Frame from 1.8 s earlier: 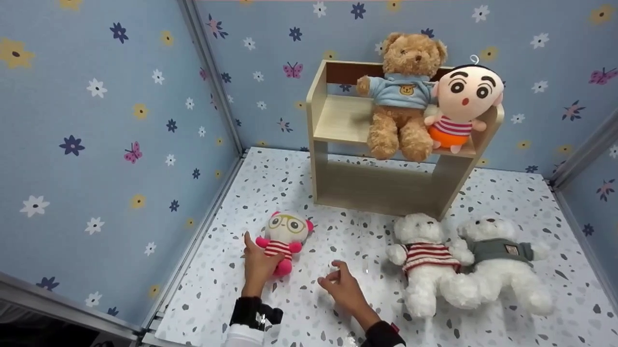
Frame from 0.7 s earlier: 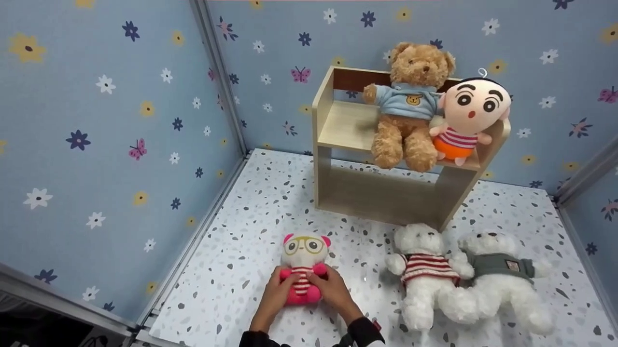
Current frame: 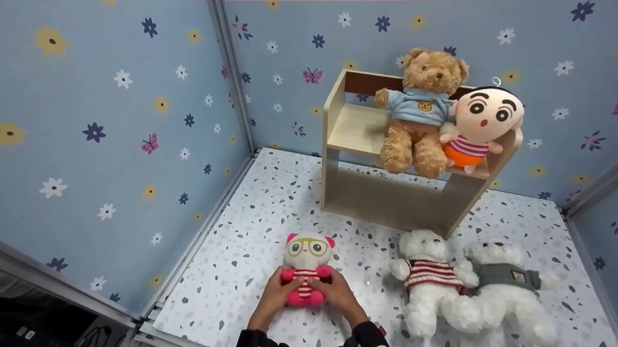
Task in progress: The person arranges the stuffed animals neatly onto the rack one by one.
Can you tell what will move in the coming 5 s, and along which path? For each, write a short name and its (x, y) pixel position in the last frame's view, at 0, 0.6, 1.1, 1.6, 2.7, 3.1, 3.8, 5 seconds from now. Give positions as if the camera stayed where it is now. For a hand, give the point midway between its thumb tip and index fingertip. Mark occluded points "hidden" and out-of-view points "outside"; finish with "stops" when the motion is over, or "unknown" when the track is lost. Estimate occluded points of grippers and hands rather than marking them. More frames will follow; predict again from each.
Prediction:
pink and white panda plush with yellow glasses: (307, 267) (309, 268) (309, 268) (310, 269) (332, 242) (339, 223) (337, 194) (362, 114)
left hand: (293, 268) (295, 270) (298, 273) (299, 273) (320, 247) (327, 230) (325, 203) (348, 124)
right hand: (303, 270) (305, 274) (305, 275) (311, 273) (330, 258) (341, 248) (334, 271) (358, 317)

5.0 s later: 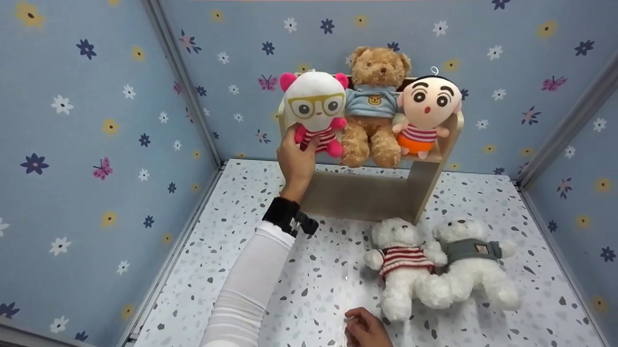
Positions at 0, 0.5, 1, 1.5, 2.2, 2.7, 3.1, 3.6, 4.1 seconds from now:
left hand: (304, 125) (302, 119) (302, 118) (313, 140) (347, 234) (353, 257) (356, 261) (361, 257) (361, 258)
right hand: (339, 313) (340, 311) (341, 311) (341, 311) (341, 314) (360, 310) (405, 269) (419, 250) (420, 246)

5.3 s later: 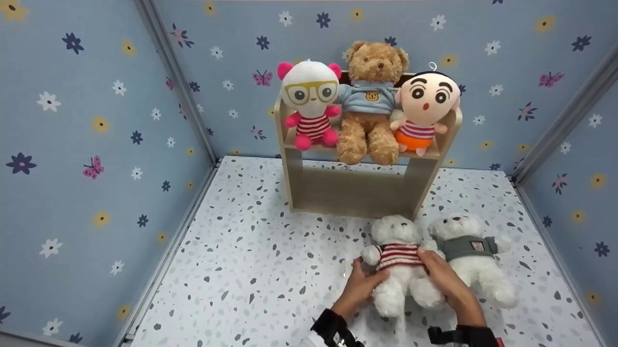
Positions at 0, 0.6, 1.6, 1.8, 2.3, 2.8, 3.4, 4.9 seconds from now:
white teddy bear in red striped sweater: (400, 261) (400, 262) (400, 263) (399, 263) (393, 263) (387, 261) (384, 262) (375, 267)
left hand: (368, 259) (375, 258) (377, 262) (377, 262) (369, 260) (362, 259) (357, 260) (350, 258)
right hand: (412, 245) (404, 250) (403, 259) (404, 261) (398, 258) (393, 255) (400, 256) (392, 259)

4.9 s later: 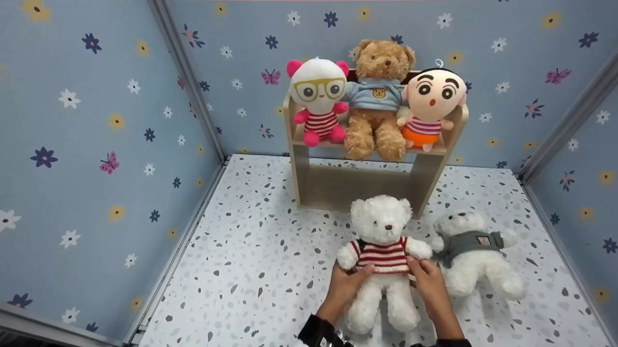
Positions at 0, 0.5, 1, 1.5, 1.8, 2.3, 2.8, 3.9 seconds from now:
white teddy bear in red striped sweater: (382, 261) (381, 262) (379, 262) (372, 260) (370, 261) (365, 258) (358, 253) (351, 228)
left hand: (357, 252) (355, 253) (354, 253) (347, 253) (345, 254) (341, 253) (337, 245) (330, 219)
right hand: (398, 254) (396, 260) (392, 257) (385, 257) (381, 257) (376, 255) (368, 251) (359, 233)

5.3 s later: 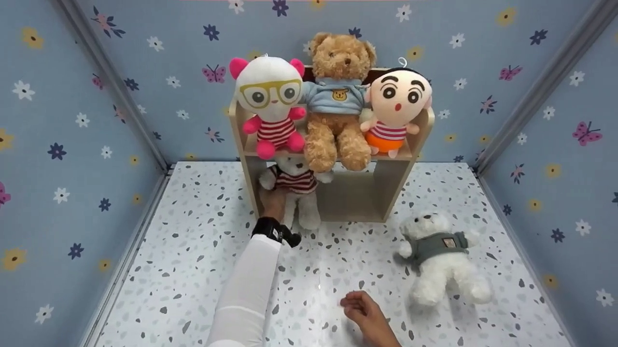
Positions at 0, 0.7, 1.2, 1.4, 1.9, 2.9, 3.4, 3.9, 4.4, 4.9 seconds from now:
right hand: (338, 295) (338, 296) (338, 297) (338, 296) (340, 296) (383, 272) (438, 252) (462, 250) (455, 263) (446, 270)

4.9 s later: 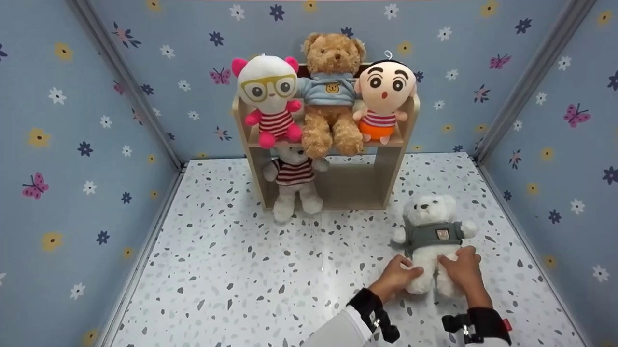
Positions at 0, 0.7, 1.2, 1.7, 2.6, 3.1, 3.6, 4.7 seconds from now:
white teddy bear in green sweater: (435, 243) (432, 245) (412, 249) (400, 245) (381, 252) (374, 254) (373, 256) (360, 242)
left hand: (409, 263) (408, 269) (394, 277) (381, 272) (374, 264) (363, 262) (361, 263) (343, 247)
right hand: (441, 251) (441, 253) (424, 257) (411, 255) (391, 264) (384, 267) (381, 268) (377, 266)

